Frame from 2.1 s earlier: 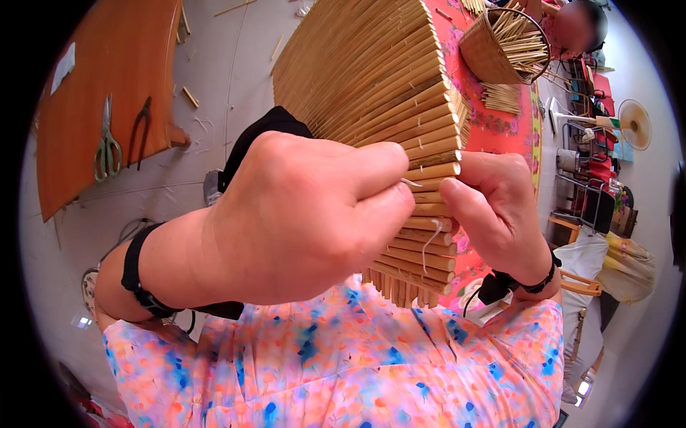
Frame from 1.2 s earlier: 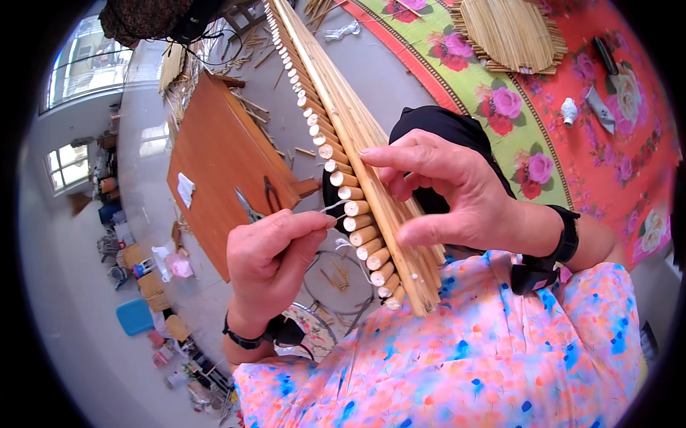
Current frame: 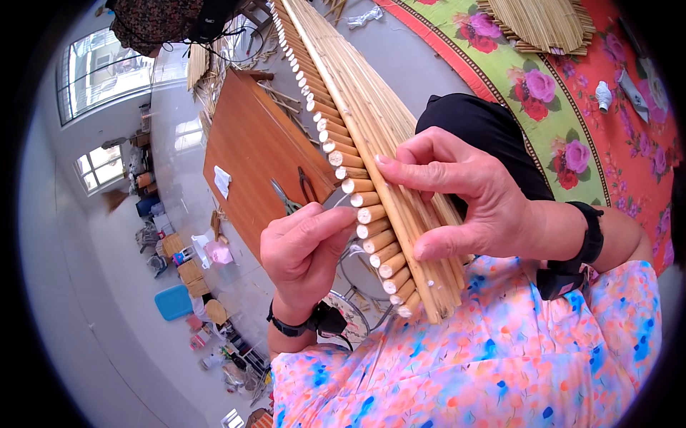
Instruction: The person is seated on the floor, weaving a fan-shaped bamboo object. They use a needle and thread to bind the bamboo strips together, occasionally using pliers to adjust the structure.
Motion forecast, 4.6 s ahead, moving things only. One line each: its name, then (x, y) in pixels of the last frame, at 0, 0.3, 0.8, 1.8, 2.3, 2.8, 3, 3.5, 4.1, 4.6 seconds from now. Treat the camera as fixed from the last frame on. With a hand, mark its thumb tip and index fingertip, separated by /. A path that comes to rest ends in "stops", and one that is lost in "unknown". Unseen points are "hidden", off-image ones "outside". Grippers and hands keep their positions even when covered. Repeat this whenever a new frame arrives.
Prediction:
large stitched bamboo stick panel: (364, 139) (361, 138) (367, 138) (368, 155) (334, 162) (317, 165) (387, 110) (448, 113) (370, 123) (357, 101)
dark metal pliers: (307, 185) (307, 185) (307, 185) (307, 185) (307, 185) (307, 185) (307, 185) (307, 176) (308, 168) (335, 190)
left hand: (351, 222)/(353, 211) (343, 229)/(353, 220) (339, 230)/(345, 224) (312, 108)/(288, 89) (248, 175)/(249, 150) (286, 212)/(263, 191) (354, 177)/(356, 152) (288, 198)/(288, 184) (324, 164)/(317, 167) (374, 197)/(377, 192)
right hand: (413, 259)/(378, 174) (409, 265)/(375, 185) (413, 273)/(378, 181) (456, 239)/(458, 234) (451, 285)/(453, 282) (454, 238)/(417, 195) (478, 213)/(459, 162) (527, 75)/(515, 71) (390, 68)/(415, 63) (323, 34)/(357, 27)

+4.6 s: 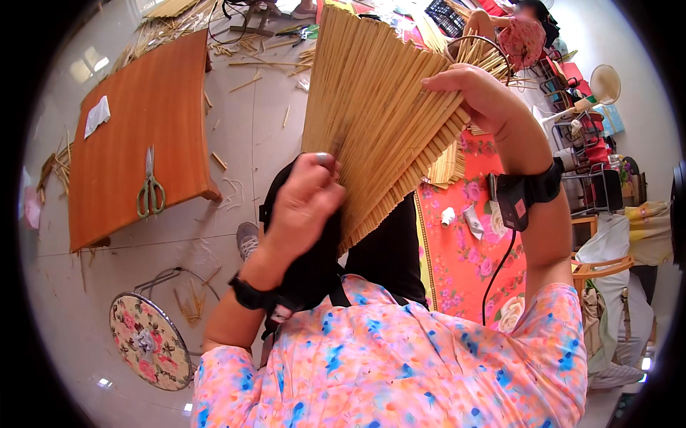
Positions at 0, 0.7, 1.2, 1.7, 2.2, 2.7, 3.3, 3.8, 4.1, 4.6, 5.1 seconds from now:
large stitched bamboo stick panel: (377, 118) (379, 105) (368, 96) (382, 121) (381, 126) (387, 125) (387, 114) (396, 112) (396, 121) (387, 129) (378, 125)
needle with white thread: hidden hidden hidden hidden hidden hidden (413, 174) (412, 161) (403, 145) (354, 159) (263, 147)
dark metal pliers: (334, 153) (393, 170) (393, 172) (307, 178) (206, 161) (197, 165) (187, 169) stops
left hand: (333, 185)/(336, 184) (394, 201)/(387, 192) (394, 202)/(385, 198) (329, 211)/(318, 210) (211, 173)/(206, 176) (210, 148)/(198, 138) (406, 178)/(403, 168) (393, 143)/(387, 144) (390, 133)/(378, 134) (340, 155)/(336, 150) (254, 157)/(250, 149)
right hand: (424, 81)/(417, 90) (419, 75)/(410, 84) (411, 121)/(425, 133) (419, 115)/(428, 119) (428, 122)/(437, 126) (438, 146)/(442, 151) (429, 146)/(431, 148) (425, 148)/(432, 149) (417, 159)/(429, 161) (424, 157)/(430, 159) (421, 141)/(423, 139)

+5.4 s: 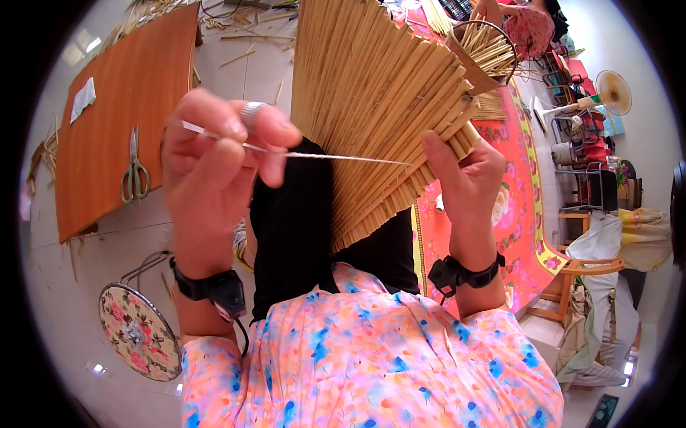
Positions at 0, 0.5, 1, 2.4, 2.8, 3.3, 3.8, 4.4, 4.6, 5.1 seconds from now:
large stitched bamboo stick panel: (375, 112) (376, 111) (372, 110) (364, 97) (359, 89) (361, 85) (362, 83) (368, 95) (364, 99) (361, 102)
needle with white thread: (241, 143) (370, 156) (372, 169) (362, 138) (344, 140) hidden hidden (349, 145) (356, 144) (363, 142)
left hand: (231, 143)/(236, 126) (350, 154)/(347, 148) (340, 183)/(348, 169) (329, 140)/(341, 132) (308, 144)/(328, 131) (280, 153)/(280, 137) (271, 165)/(264, 155) (315, 158)/(337, 143) (319, 152)/(339, 142) (327, 151)/(344, 140)
right hand: (426, 134)/(427, 135) (386, 183)/(409, 180) (383, 179)/(395, 162) (368, 156)/(383, 141) (347, 175)/(380, 124) (343, 185)/(376, 121) (345, 187)/(379, 117) (349, 181)/(391, 113) (351, 183)/(384, 117) (350, 189)/(367, 141)

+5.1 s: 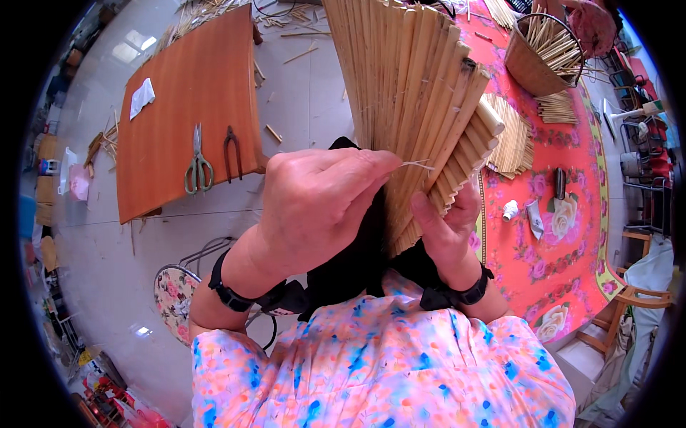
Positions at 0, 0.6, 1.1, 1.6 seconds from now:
large stitched bamboo stick panel: (416, 112) (398, 109) (417, 104) (426, 98)
needle with white thread: (413, 163) (382, 161) (407, 159) (423, 144)
left hand: (375, 170)/(392, 160) (353, 170)/(367, 160) (368, 168)/(368, 163) (379, 159)/(393, 146)
right hand: (404, 203)/(423, 156) (376, 200)/(417, 130) (420, 169)/(450, 145) (430, 162)/(454, 152)

